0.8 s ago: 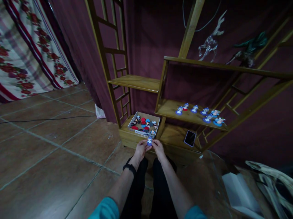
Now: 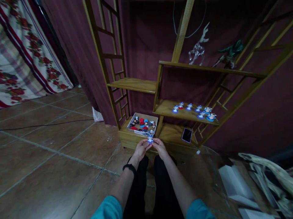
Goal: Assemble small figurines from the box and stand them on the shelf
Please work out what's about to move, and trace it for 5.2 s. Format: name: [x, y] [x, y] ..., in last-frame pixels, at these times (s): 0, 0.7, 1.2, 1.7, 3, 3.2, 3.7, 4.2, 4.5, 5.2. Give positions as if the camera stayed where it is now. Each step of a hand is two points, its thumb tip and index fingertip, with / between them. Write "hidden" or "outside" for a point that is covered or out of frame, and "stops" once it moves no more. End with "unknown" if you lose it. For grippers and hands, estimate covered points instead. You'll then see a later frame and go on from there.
small purple and white figurine with purple base: [150, 140] [153, 140] [153, 139] [154, 140] [165, 130] [170, 128] [187, 114] [189, 111] [190, 111] [192, 111]
left hand: [150, 144]/[148, 141] [153, 146]/[151, 140] [154, 146]/[152, 140] [155, 145]/[153, 141] [166, 134]/[165, 129] [170, 133]/[169, 127] [172, 132]/[170, 129] [158, 144]/[157, 142] [154, 143]/[153, 142] [150, 142]/[148, 141]
right hand: [153, 143]/[153, 140] [153, 145]/[153, 140] [155, 144]/[154, 140] [158, 144]/[155, 141] [168, 130]/[167, 126] [170, 130]/[170, 124] [187, 116]/[186, 111] [191, 112]/[189, 108] [192, 113]/[188, 109] [194, 113]/[190, 110]

